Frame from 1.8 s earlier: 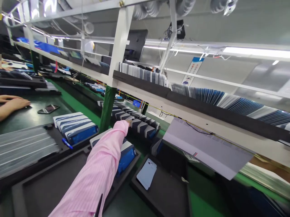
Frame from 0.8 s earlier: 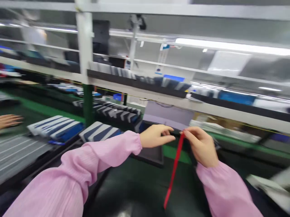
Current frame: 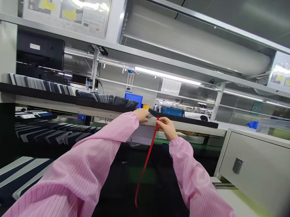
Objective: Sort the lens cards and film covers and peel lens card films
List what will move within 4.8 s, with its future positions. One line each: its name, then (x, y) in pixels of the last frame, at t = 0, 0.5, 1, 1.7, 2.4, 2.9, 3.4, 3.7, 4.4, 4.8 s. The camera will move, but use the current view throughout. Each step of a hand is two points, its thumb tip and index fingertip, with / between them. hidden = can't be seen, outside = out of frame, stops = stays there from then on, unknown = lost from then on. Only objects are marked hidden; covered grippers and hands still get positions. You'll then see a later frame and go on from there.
red tape strip: (146, 163) (156, 152) (157, 143) (147, 145) (146, 148) (145, 147) (146, 147) (143, 148) (144, 142) (144, 142)
left hand: (148, 121)/(150, 117) (148, 115)/(149, 114) (151, 118)/(147, 118) (142, 108)/(145, 107) (142, 109)/(146, 109) (146, 118)/(154, 116) (143, 134)/(146, 131) outside outside outside
right hand: (156, 121)/(158, 121) (159, 118)/(160, 118) (159, 116)/(160, 117) (154, 116)/(155, 116) (155, 121)/(153, 118) (152, 138)/(152, 126) (149, 159)/(148, 155) (151, 125)/(150, 128) (101, 204)/(102, 197) outside

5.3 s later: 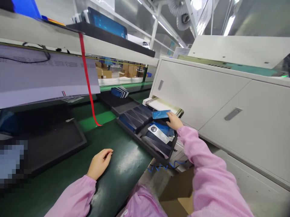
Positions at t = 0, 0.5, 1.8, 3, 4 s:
blue-filmed phone back cover: (161, 115) (163, 127) (163, 127) hidden hidden
bunch of blue-filmed phone back covers: hidden (155, 132) (140, 131) (134, 132) (134, 128)
left hand: (111, 152)/(113, 151) (113, 156)/(112, 154) (132, 118)/(139, 117) (126, 117)/(132, 117) (133, 118)/(131, 115)
right hand: (166, 122)/(165, 114) (159, 138)/(160, 135) (160, 138)/(161, 133) (168, 126)/(164, 122) (136, 138)/(135, 124)

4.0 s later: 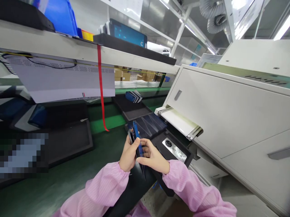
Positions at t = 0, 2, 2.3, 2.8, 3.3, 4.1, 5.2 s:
white phone back cover: (174, 149) (174, 148) (140, 139) hidden hidden hidden hidden
bunch of blue-filmed phone back covers: (138, 146) (119, 151) (124, 152) (113, 172) (180, 151) (187, 145) (181, 151)
left hand: (138, 136)/(137, 130) (126, 158)/(120, 142) (129, 156)/(125, 140) (127, 175)/(120, 162) (157, 184)/(150, 153) (180, 153)/(179, 149) (173, 143)/(172, 141)
right hand: (138, 160)/(140, 141) (172, 147)/(175, 145) (147, 152)/(142, 142) (117, 186)/(118, 164) (181, 164)/(180, 161) (185, 153)/(181, 146) (186, 161)/(185, 156)

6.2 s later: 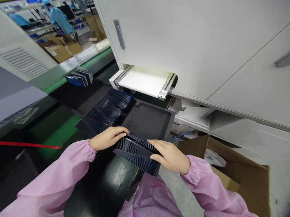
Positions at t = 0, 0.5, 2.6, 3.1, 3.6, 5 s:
stack of blue and white phone covers: (79, 77) (79, 77) hidden hidden (72, 93) (50, 207)
right hand: (151, 155)/(147, 142) (153, 171)/(159, 142) unknown

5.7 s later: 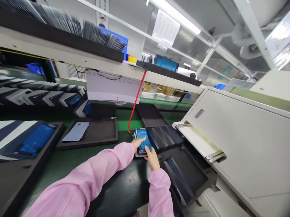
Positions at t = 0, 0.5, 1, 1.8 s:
black foam tray: (150, 116) (151, 112) (153, 110) hidden
right hand: (146, 146)/(145, 146) (148, 120)/(149, 119) (146, 117)/(147, 115) unknown

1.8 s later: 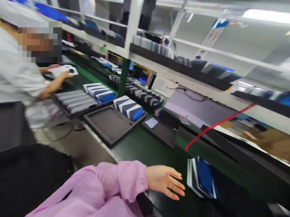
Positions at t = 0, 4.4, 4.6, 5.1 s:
red tape strip: (217, 124) (228, 141) (221, 139) (217, 131)
stack of blue and white phone covers: (202, 178) (205, 183) (204, 183) (204, 180)
left hand: (180, 177)/(182, 181) (204, 187)/(202, 169) (206, 188)/(203, 171) (207, 191)/(208, 176)

